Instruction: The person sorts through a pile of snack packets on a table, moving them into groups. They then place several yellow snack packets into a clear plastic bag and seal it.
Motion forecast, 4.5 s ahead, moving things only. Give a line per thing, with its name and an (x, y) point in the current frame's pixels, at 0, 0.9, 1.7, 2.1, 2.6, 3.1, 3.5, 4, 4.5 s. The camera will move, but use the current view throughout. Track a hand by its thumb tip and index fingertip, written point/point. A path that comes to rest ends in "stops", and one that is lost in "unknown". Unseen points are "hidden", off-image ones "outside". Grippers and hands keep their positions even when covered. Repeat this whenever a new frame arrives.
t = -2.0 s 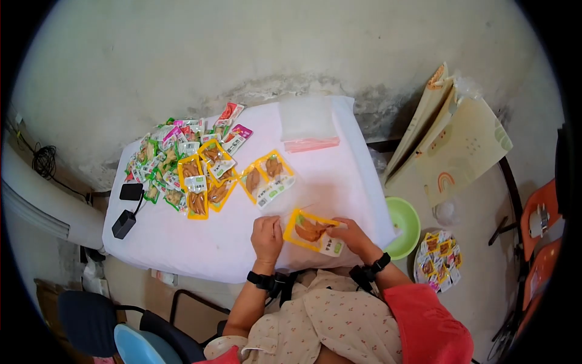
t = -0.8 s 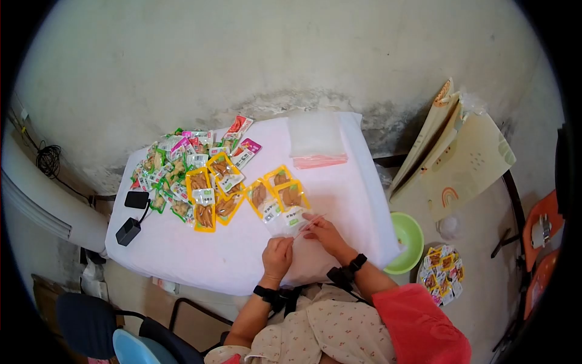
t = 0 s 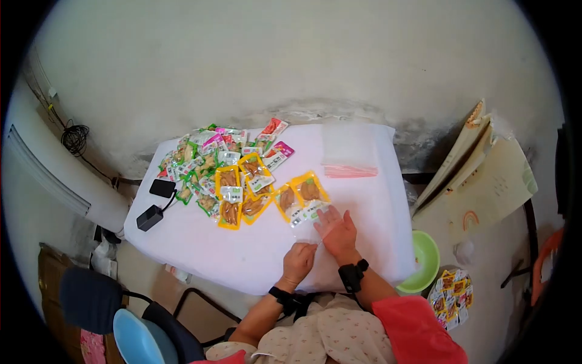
yellow snack packet: (229, 184) (229, 182) (225, 188) (234, 186) (303, 228) (362, 254) (344, 245) (311, 221) (299, 207)
left hand: (313, 248)/(314, 245) (230, 191)/(217, 185) (219, 189)/(216, 185) (226, 183)/(224, 182) (293, 232)/(292, 229) (322, 247)/(317, 235) (318, 241)/(318, 236) stops
right hand: (347, 209)/(327, 204) (345, 241)/(334, 236) (346, 242)/(335, 235) (346, 241)/(335, 235) (329, 247)/(323, 237) (376, 253)/(372, 246) (355, 241)/(351, 237) (326, 225)/(323, 217) (318, 219)/(314, 217)

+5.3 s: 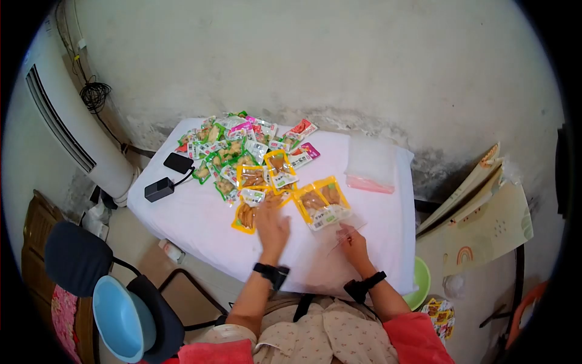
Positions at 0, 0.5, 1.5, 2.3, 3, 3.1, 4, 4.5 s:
yellow snack packet: (247, 212) (229, 216) hidden (228, 216) (306, 263) (330, 272) (353, 238) (334, 214)
yellow snack packet: (281, 169) (281, 169) (249, 145) (285, 183) stops
left hand: (287, 215)/(276, 201) (242, 225)/(223, 212) (238, 155)/(243, 159) (245, 231)/(225, 215) (284, 260)/(287, 256) (312, 263)/(315, 258) (340, 235)/(345, 228) (337, 237)/(339, 230)
right hand: (341, 234)/(341, 226) (340, 248)/(339, 239) (340, 247)/(338, 240) (340, 247)/(341, 243) (335, 266)/(342, 246) (339, 267)/(340, 251) (361, 243)/(359, 235) (343, 229)/(338, 222)

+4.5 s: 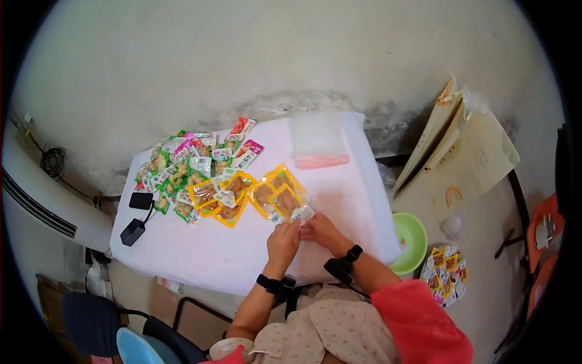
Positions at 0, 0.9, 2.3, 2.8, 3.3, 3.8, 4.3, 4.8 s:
clear zip bag with yellow packets: (285, 200) (282, 198) (289, 218) (296, 236) (308, 271) (313, 273) (315, 276) (317, 279)
yellow snack packet: (290, 204) (282, 188) (294, 204) hidden hidden hidden hidden hidden
left hand: (298, 227)/(298, 219) (299, 225)/(297, 217) (278, 258)/(282, 249) (266, 243)/(268, 238) (269, 274)/(271, 266) (265, 263)/(268, 256) (264, 264)/(266, 259) (263, 268)/(267, 266)
right hand: (304, 216)/(297, 210) (302, 203)/(297, 202) (330, 242)/(327, 238) (335, 235)/(335, 232) (348, 251)/(347, 246) (356, 245)/(353, 240) (359, 250)/(357, 247) (361, 252)/(358, 247)

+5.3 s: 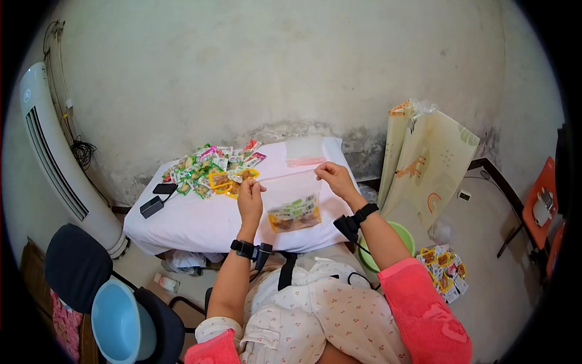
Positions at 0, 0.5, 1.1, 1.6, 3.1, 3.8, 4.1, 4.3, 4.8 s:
clear zip bag with yellow packets: (292, 203) (296, 208) (293, 208) (294, 208) (292, 202) (295, 202) (292, 204) (269, 205) (131, 257)
left hand: (256, 182)/(257, 183) (264, 182)/(266, 183) (266, 182)/(269, 180) (266, 181)/(269, 181) (259, 180)/(262, 179) (286, 177)/(279, 160) (291, 178)/(291, 183) (256, 175)/(260, 178) (101, 228)/(106, 229)
right hand: (316, 170)/(316, 173) (279, 181)/(280, 171) (271, 182)/(275, 181) (275, 183)/(278, 181) (316, 165)/(315, 169) (313, 166)/(312, 171) (314, 168)/(312, 169) (309, 172)/(306, 172) (255, 190)/(254, 195)

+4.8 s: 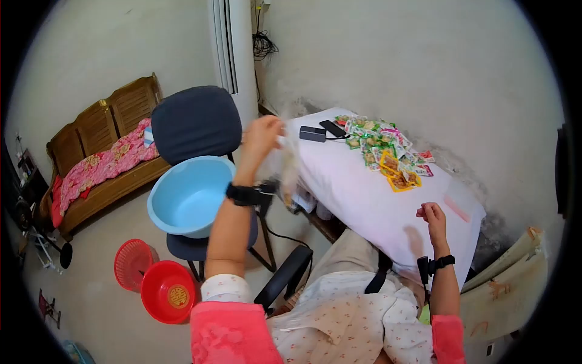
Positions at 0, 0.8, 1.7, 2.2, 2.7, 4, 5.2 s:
clear zip bag with yellow packets: (287, 166) (221, 180) (221, 189) (225, 192) hidden hidden hidden
clear zip bag with red seal: (461, 200) (461, 200) (461, 200) (461, 200) (461, 200) (461, 200) (438, 196)
left hand: (279, 120)/(282, 124) (217, 167)/(220, 168) (206, 184)/(202, 176) (226, 181)/(220, 172) (228, 188)/(228, 187) (404, 211)/(406, 207) (421, 205)/(420, 205)
right hand: (427, 202)/(422, 205) (389, 205)/(386, 209) (386, 215)/(383, 218) (387, 219)/(385, 222) (386, 225)/(384, 228) (445, 225)/(444, 226) (434, 210)/(435, 212)

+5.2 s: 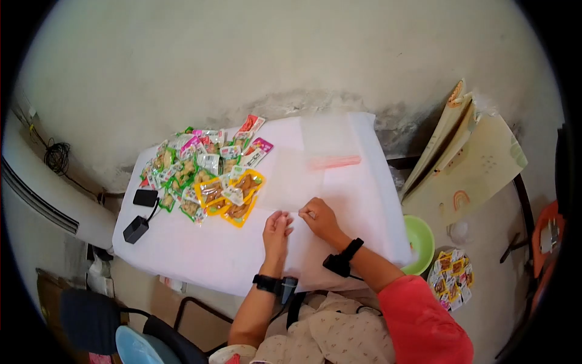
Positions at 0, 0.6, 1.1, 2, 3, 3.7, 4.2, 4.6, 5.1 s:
yellow snack packet: (244, 187) (244, 187) (244, 187) (244, 187) (255, 223) (297, 248) (309, 222) (309, 222) (307, 213)
clear zip bag with red seal: (295, 182) (288, 197) (289, 205) (299, 191) (298, 202) (297, 201) (298, 209) (296, 208) (293, 207)
left hand: (281, 217)/(281, 212) (281, 224)/(282, 224) (278, 240)/(269, 236) (284, 225)/(282, 221) (240, 234)/(247, 235) (282, 255)/(287, 251) (302, 248)/(300, 240) (302, 255)/(300, 241) (302, 258)/(297, 241)
right hand: (302, 211)/(305, 210) (298, 230)/(302, 229) (307, 223)/(309, 222) (328, 212)/(326, 206) (324, 220)/(325, 218) (322, 221)/(320, 217) (320, 236)/(322, 226) (313, 247)/(313, 234) (314, 239)/(311, 222)

